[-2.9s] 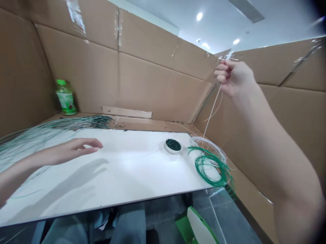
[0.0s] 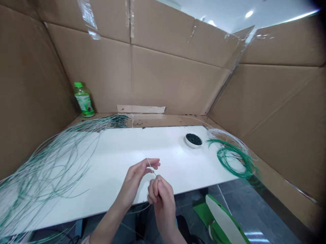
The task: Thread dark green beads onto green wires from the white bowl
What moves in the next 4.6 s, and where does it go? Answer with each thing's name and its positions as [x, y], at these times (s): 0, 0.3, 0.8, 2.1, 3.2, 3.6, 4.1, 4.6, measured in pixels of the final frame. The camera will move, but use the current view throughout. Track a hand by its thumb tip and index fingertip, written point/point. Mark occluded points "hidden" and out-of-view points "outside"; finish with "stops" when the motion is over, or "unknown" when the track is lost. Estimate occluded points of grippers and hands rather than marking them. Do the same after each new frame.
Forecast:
thin pale wire: [143, 209] [141, 212] [150, 191] [130, 190] [122, 199] stops
pinch of dark green beads: hidden hidden hidden hidden [181, 132] [165, 140] [164, 141] hidden
left hand: [146, 160]/[157, 162] [143, 155]/[153, 160] [156, 171]/[164, 169] [130, 158]/[131, 170] [130, 165]/[128, 177] stops
right hand: [159, 179]/[157, 197] [157, 190]/[151, 207] [154, 169]/[146, 166] [180, 146]/[178, 146] [179, 133]/[180, 133] [163, 140]/[163, 139] [164, 141]/[164, 139] unknown

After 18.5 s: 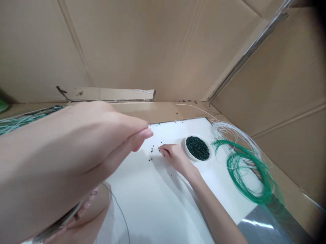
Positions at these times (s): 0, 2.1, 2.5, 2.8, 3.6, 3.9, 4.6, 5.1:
thin pale wire: hidden [143, 207] outside hidden hidden hidden hidden hidden
single dark green bead: hidden [200, 140] [244, 118] hidden hidden hidden hidden hidden
right hand: [163, 150]/[158, 153] [200, 141]/[196, 139] unknown

